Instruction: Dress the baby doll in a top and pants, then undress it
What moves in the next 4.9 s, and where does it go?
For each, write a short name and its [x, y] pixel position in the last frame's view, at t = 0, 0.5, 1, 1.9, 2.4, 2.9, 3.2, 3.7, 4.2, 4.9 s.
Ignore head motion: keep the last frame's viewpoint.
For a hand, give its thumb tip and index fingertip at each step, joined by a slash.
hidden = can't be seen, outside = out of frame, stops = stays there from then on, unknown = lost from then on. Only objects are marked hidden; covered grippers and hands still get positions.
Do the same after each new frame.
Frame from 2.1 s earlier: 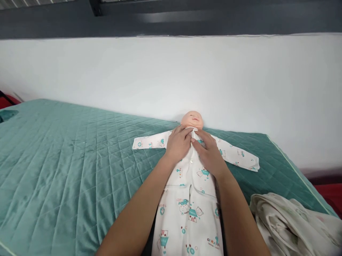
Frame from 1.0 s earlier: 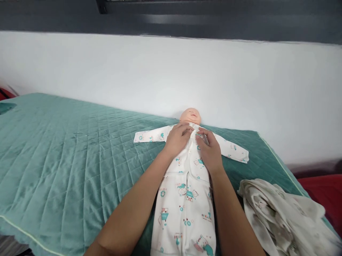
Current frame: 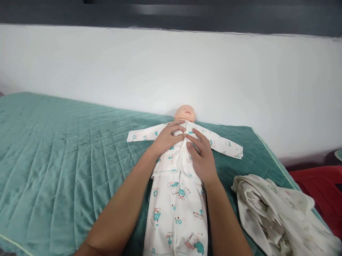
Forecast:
left hand: [185, 134]/[187, 133] [185, 137]/[188, 139] [182, 148]/[186, 149] [181, 149]/[186, 148] [181, 149]/[185, 149] [182, 149]/[184, 149] [183, 149]/[183, 149] [182, 148]/[184, 148] [183, 148]/[183, 148] [185, 154]/[195, 151]
right hand: [188, 143]/[184, 135] [197, 140]/[194, 141] [188, 151]/[185, 152] [187, 151]/[184, 149] [189, 151]/[185, 149] [187, 152]/[184, 148] [187, 152]/[183, 149] [188, 152]/[184, 147] [187, 151]/[182, 148] [187, 150]/[190, 149]

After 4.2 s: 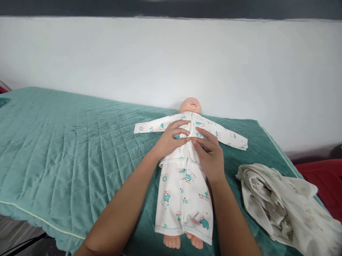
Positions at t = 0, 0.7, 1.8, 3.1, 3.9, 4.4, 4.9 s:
baby doll: [187, 145] [187, 145] [187, 145] [187, 145] [188, 147] [194, 145] [200, 142]
white baby top with teal print: [190, 138] [191, 134] [172, 131] [161, 138] [158, 141] [160, 143] [165, 141]
left hand: [190, 138]/[190, 138] [192, 143]/[202, 141] [173, 128]/[170, 124] [158, 120]/[162, 118] [160, 119]/[161, 120] [155, 120]/[163, 118] [155, 125]/[160, 121]
right hand: [194, 141]/[189, 138] [194, 139]/[197, 139] [207, 136]/[211, 137] [220, 127]/[215, 124] [164, 123]/[163, 121] [171, 122]/[168, 120] [179, 116]/[175, 113]

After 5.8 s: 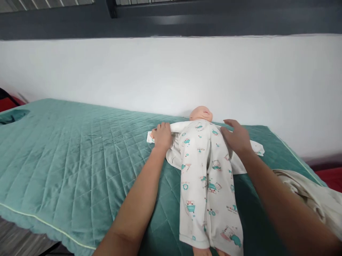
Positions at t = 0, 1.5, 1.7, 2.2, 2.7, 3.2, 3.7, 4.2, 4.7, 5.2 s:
baby doll: [203, 154] [194, 154] [194, 155] [192, 155] [190, 150] [192, 155] [196, 145] stops
white baby top with teal print: [175, 151] [229, 154] [229, 155] [228, 154] [223, 149] [241, 158] stops
white baby pants with teal print: [207, 183] [207, 183] [207, 183] [207, 183] [207, 183] [207, 183] [201, 178] [205, 185] [203, 193] [203, 196]
left hand: [167, 130]/[169, 128] [215, 133]/[217, 129] [219, 139]/[220, 136] [220, 133]/[222, 128] [213, 123]/[215, 121] [222, 136]/[222, 134] [197, 124]/[193, 124] [212, 137]/[201, 142] [195, 142]/[188, 151] [183, 154]/[177, 160]
right hand: [222, 128]/[222, 121] [238, 135]/[234, 135] [236, 136]/[232, 135] [239, 136]/[235, 135] [239, 134]/[236, 134] [236, 140]/[237, 121] [203, 139]/[206, 126] [201, 146]/[203, 135] [198, 151]/[203, 153] [200, 151]/[208, 155]

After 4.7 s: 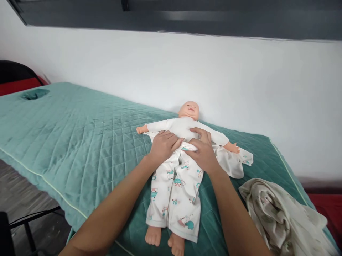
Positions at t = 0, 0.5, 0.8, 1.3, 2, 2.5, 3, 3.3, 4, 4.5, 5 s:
white baby pants with teal print: [177, 184] [175, 190] [172, 194] [170, 197] [172, 214] [179, 195] [179, 195] [175, 196] [173, 203] [172, 214] outside
left hand: [182, 138]/[175, 145] [169, 148]/[164, 152] [169, 151]/[166, 151] [169, 150]/[165, 152] [167, 167]/[164, 165] [173, 149]/[170, 148] [172, 162]/[167, 169] [173, 168]/[166, 163] [169, 192]/[165, 189] [168, 219]/[163, 188] [159, 243]/[153, 230]
right hand: [184, 147]/[189, 150] [186, 148]/[193, 153] [188, 150]/[194, 156] [191, 165]/[197, 172] [192, 166]/[197, 168] [191, 170]/[192, 160] [188, 167]/[193, 162] [190, 166]/[196, 169] [189, 180]/[194, 185] [181, 213]/[184, 205] [183, 245]/[188, 242]

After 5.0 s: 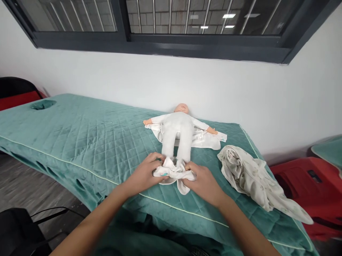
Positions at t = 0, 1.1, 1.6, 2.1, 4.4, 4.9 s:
baby doll: [178, 127] [178, 127] [178, 127] [178, 127] [155, 117] [127, 111]
white baby pants with teal print: [174, 173] [201, 162] hidden [196, 123] [154, 159] [154, 159]
left hand: [169, 176]/[164, 173] [189, 117]/[175, 104] unknown

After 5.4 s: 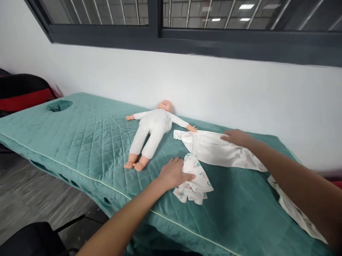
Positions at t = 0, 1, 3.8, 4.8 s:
white baby top with teal print: [218, 151] [253, 224] hidden hidden
white baby pants with teal print: [193, 180] [269, 179] hidden hidden
crumpled cream garment: [294, 210] [294, 210] [294, 210] [220, 172]
left hand: [193, 174]/[185, 169] [242, 166]/[249, 160] [174, 177]/[170, 165] [217, 161]/[211, 153]
right hand: [220, 136]/[223, 137] [249, 205]/[232, 181] [254, 250]/[238, 222] [225, 157]/[223, 143]

